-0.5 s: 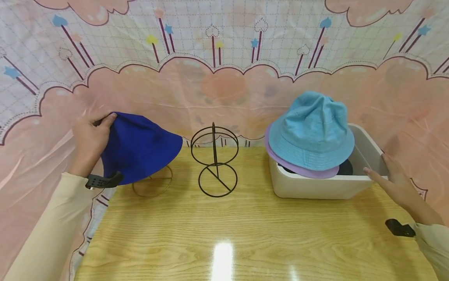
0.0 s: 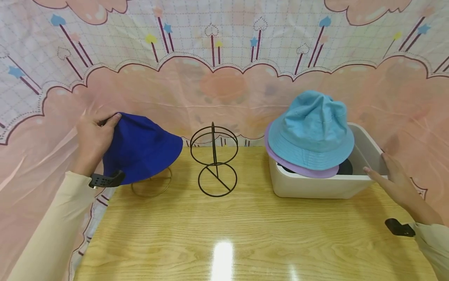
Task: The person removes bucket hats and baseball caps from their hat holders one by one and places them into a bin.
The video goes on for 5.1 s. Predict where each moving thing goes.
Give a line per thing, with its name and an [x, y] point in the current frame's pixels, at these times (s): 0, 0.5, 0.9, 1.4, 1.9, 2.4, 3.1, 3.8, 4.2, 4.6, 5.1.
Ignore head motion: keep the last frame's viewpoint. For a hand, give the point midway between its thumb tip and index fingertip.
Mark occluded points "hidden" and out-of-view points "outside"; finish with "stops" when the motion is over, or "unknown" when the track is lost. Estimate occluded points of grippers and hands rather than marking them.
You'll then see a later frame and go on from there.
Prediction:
dark blue bucket hat: [139, 148] [136, 146] [123, 142] [117, 136] [110, 129] [119, 119] [151, 104] [198, 86] [233, 72] [273, 71] [310, 76]
left hand: [116, 112] [108, 112] [91, 110] unknown

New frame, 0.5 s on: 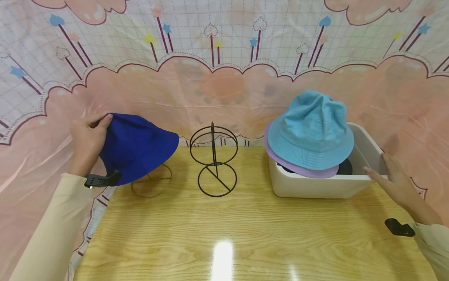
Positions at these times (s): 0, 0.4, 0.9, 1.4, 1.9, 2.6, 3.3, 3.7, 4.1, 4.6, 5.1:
dark blue bucket hat: [135, 147] [122, 142] [116, 136] [109, 129] [118, 119] [148, 103] [193, 85] [229, 69] [267, 70] [305, 75] [330, 107]
left hand: [107, 113] [90, 110] unknown

